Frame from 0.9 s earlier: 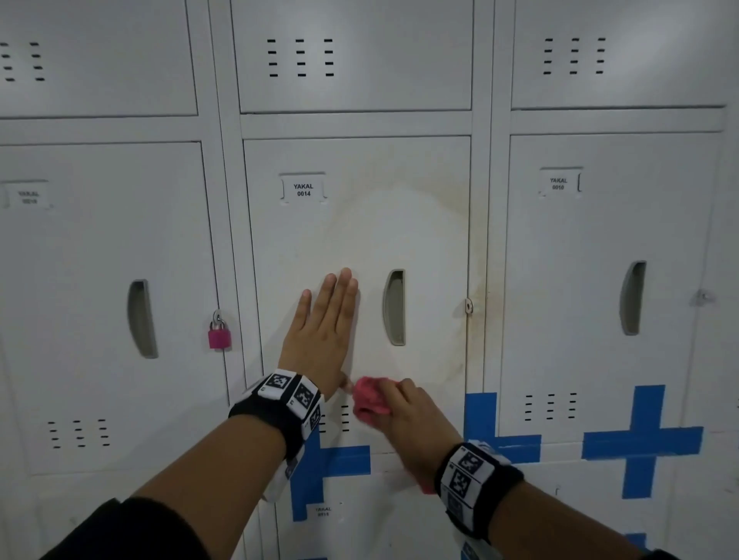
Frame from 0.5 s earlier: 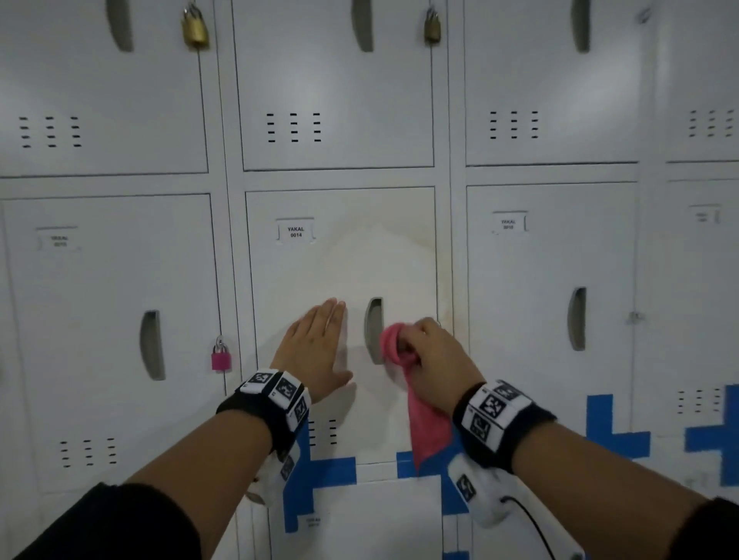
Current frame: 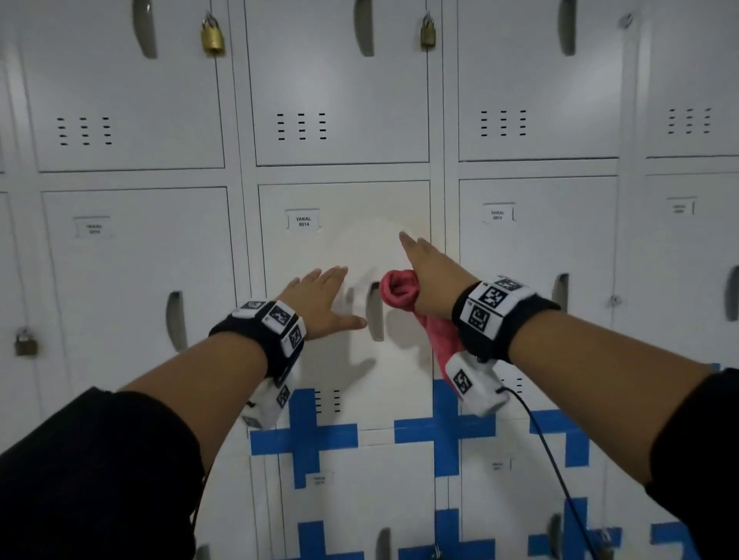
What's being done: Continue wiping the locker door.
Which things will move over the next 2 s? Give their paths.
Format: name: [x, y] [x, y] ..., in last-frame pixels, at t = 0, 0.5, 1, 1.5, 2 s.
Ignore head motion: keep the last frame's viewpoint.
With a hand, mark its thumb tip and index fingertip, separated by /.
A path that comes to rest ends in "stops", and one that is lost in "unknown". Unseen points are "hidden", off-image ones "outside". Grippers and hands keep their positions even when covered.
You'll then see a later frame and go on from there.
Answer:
pink cloth: [413, 303] [382, 311] [300, 349] [191, 515] outside
left hand: [366, 320]/[344, 265] [338, 320]/[314, 263] [245, 358]/[222, 299] [144, 516]/[132, 453] outside
right hand: [410, 301]/[403, 230] [389, 306]/[367, 236] [303, 345]/[283, 298] [189, 499]/[177, 497] outside

